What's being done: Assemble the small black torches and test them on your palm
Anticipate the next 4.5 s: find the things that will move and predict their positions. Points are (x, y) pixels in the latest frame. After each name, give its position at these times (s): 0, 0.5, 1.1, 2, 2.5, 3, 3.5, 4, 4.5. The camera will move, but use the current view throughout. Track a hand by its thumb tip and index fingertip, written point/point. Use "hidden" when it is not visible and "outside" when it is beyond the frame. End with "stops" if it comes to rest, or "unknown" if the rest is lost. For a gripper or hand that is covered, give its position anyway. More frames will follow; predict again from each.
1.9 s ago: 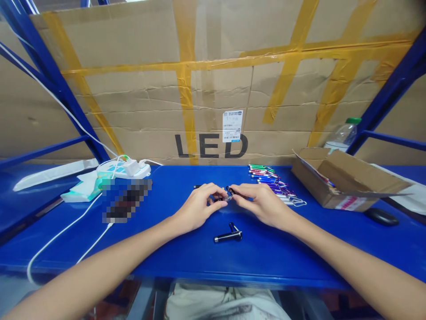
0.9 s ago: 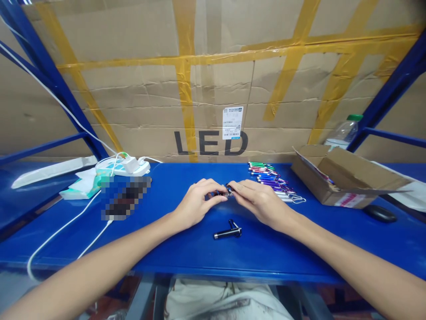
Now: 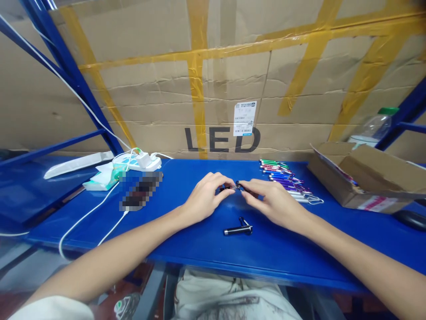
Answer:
small black torch: (225, 188) (227, 204) (231, 206) stops
small black torch: (210, 180) (210, 180) (215, 184) (227, 192) (230, 195) (226, 189) (225, 188) (225, 186) (219, 178)
black carabiner clip: (242, 187) (246, 209) stops
silver button battery: hidden (237, 187) (237, 189) (237, 192) (240, 197) (233, 189) (231, 187) hidden hidden
left hand: (233, 190)/(234, 188) (236, 205)/(236, 203) (212, 184)/(217, 178) (238, 200)/(235, 194) (240, 203)/(242, 199) (235, 196)/(235, 192) (235, 195)/(232, 190) (232, 192)/(230, 187) (223, 181)/(223, 178)
right hand: (243, 192)/(237, 193) (247, 188)/(242, 190) (248, 191)/(239, 192) (242, 193)/(242, 195) (236, 199)/(244, 199) (238, 198)/(234, 193) (240, 196)/(233, 182) (238, 198)/(231, 185) (242, 192)/(224, 185)

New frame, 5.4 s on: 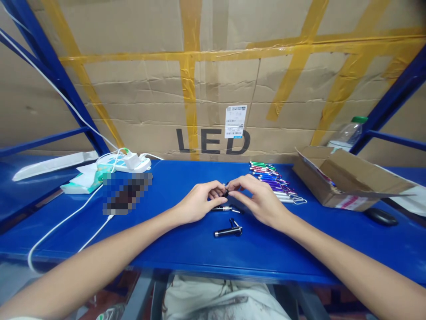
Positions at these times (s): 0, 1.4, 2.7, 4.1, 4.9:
small black torch: (218, 191) (213, 179) (217, 192) (221, 188) (220, 193)
left hand: (228, 199)/(228, 195) (218, 182)/(218, 178) (228, 197)/(226, 193) (227, 190)/(223, 179) (227, 193)/(220, 186)
right hand: (232, 191)/(230, 193) (232, 191)/(222, 179) (233, 190)/(232, 191) (237, 186)/(225, 179) (237, 190)/(233, 189)

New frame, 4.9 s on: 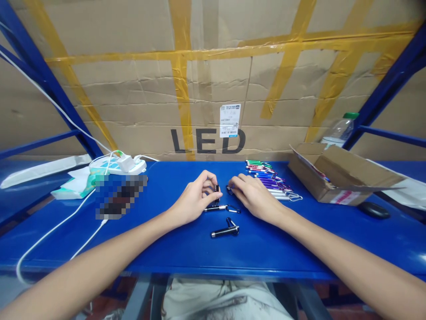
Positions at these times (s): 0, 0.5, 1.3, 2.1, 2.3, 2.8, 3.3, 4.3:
left hand: (223, 193)/(216, 186) (223, 192)/(216, 184) (226, 196)/(225, 191) (220, 185)/(222, 192) (220, 182)/(220, 200) (223, 190)/(219, 201) (221, 195)/(218, 197) (220, 190)/(223, 187)
right hand: (233, 189)/(229, 189) (233, 191)/(233, 193) (230, 185)/(230, 186) (230, 187)/(231, 190) (231, 190)/(229, 193) (229, 197)/(223, 200) (222, 196)/(228, 198) (233, 188)/(228, 185)

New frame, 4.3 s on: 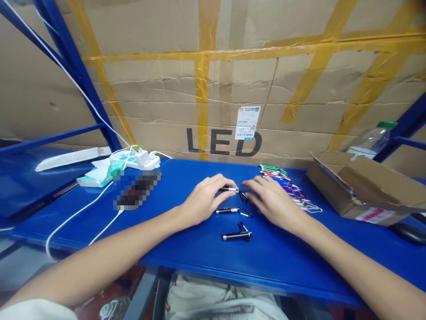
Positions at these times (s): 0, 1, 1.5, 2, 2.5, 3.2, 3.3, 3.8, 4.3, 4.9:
black carabiner clip: (243, 196) (243, 196) (243, 196) (243, 202) (244, 189) (247, 188) (247, 188) (249, 186) stops
right hand: (247, 192)/(240, 188) (244, 201)/(242, 201) (244, 201)/(243, 202) (245, 199)/(245, 207) (246, 193)/(235, 193) (244, 193)/(238, 196) (244, 192)/(238, 196) (246, 191)/(238, 191) stops

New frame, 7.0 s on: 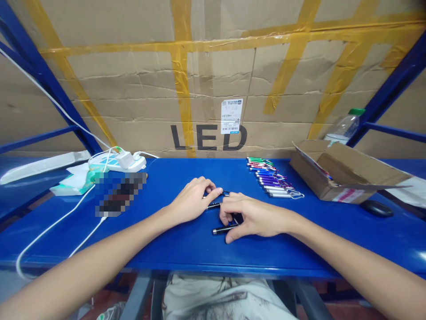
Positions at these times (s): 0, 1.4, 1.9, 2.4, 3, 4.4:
small black torch: (225, 228) (234, 187) (233, 187) (232, 189) (227, 188) (228, 192)
left hand: (222, 189)/(216, 192) (191, 155)/(213, 160) stops
right hand: (225, 243)/(230, 228) (230, 191)/(229, 194) (230, 190)/(229, 193) (229, 193)/(228, 195) (227, 191)/(221, 192) (228, 197)/(220, 194)

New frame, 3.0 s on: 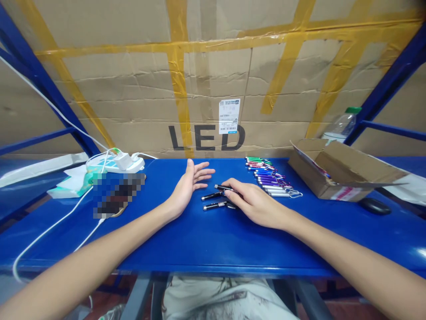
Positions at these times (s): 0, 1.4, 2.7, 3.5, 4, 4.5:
small black torch: (226, 188) (227, 192) (227, 190) (227, 192) (229, 190) (228, 203)
left hand: (192, 155)/(211, 162) (192, 156)/(212, 161) (196, 155)/(218, 164) stops
right hand: (226, 191)/(220, 192) (227, 197)/(219, 194) (228, 194)/(219, 193) (227, 196)/(220, 195) (229, 193)/(224, 193) (227, 206)/(223, 208)

